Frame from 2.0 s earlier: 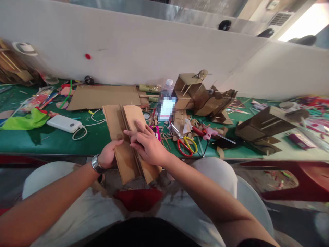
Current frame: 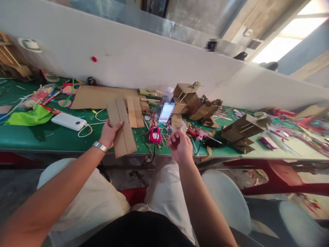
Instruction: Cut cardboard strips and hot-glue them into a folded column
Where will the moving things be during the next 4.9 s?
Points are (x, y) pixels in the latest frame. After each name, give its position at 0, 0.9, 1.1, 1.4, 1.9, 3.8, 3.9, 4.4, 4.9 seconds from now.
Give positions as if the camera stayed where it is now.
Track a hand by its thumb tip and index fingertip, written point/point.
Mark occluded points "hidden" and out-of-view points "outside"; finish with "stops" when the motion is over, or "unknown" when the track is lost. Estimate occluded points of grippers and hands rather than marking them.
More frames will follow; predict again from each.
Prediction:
creased brown cardboard panel: (121, 126) (136, 129) (136, 128) (137, 126) (143, 132) (145, 132) (145, 132) (141, 130) (128, 124)
pink hot glue gun: (201, 134) (201, 134) (201, 134) (201, 134) (205, 132) (167, 136) (168, 135) (173, 142) (186, 139)
left hand: (124, 122)/(117, 119) (140, 121)/(133, 116) (140, 127)/(129, 114) (140, 131)/(128, 113) (146, 135)/(135, 119) (139, 121)/(134, 131) (139, 121)/(135, 131) (135, 118)/(136, 124) (128, 114)/(135, 123)
right hand: (179, 127)/(178, 139) (174, 147)/(177, 151) (180, 148)/(177, 153) (201, 145)/(203, 143) (204, 134)/(202, 135) (155, 138)/(158, 130) (155, 138)/(159, 129) (164, 142)/(163, 137) (179, 138)/(176, 139)

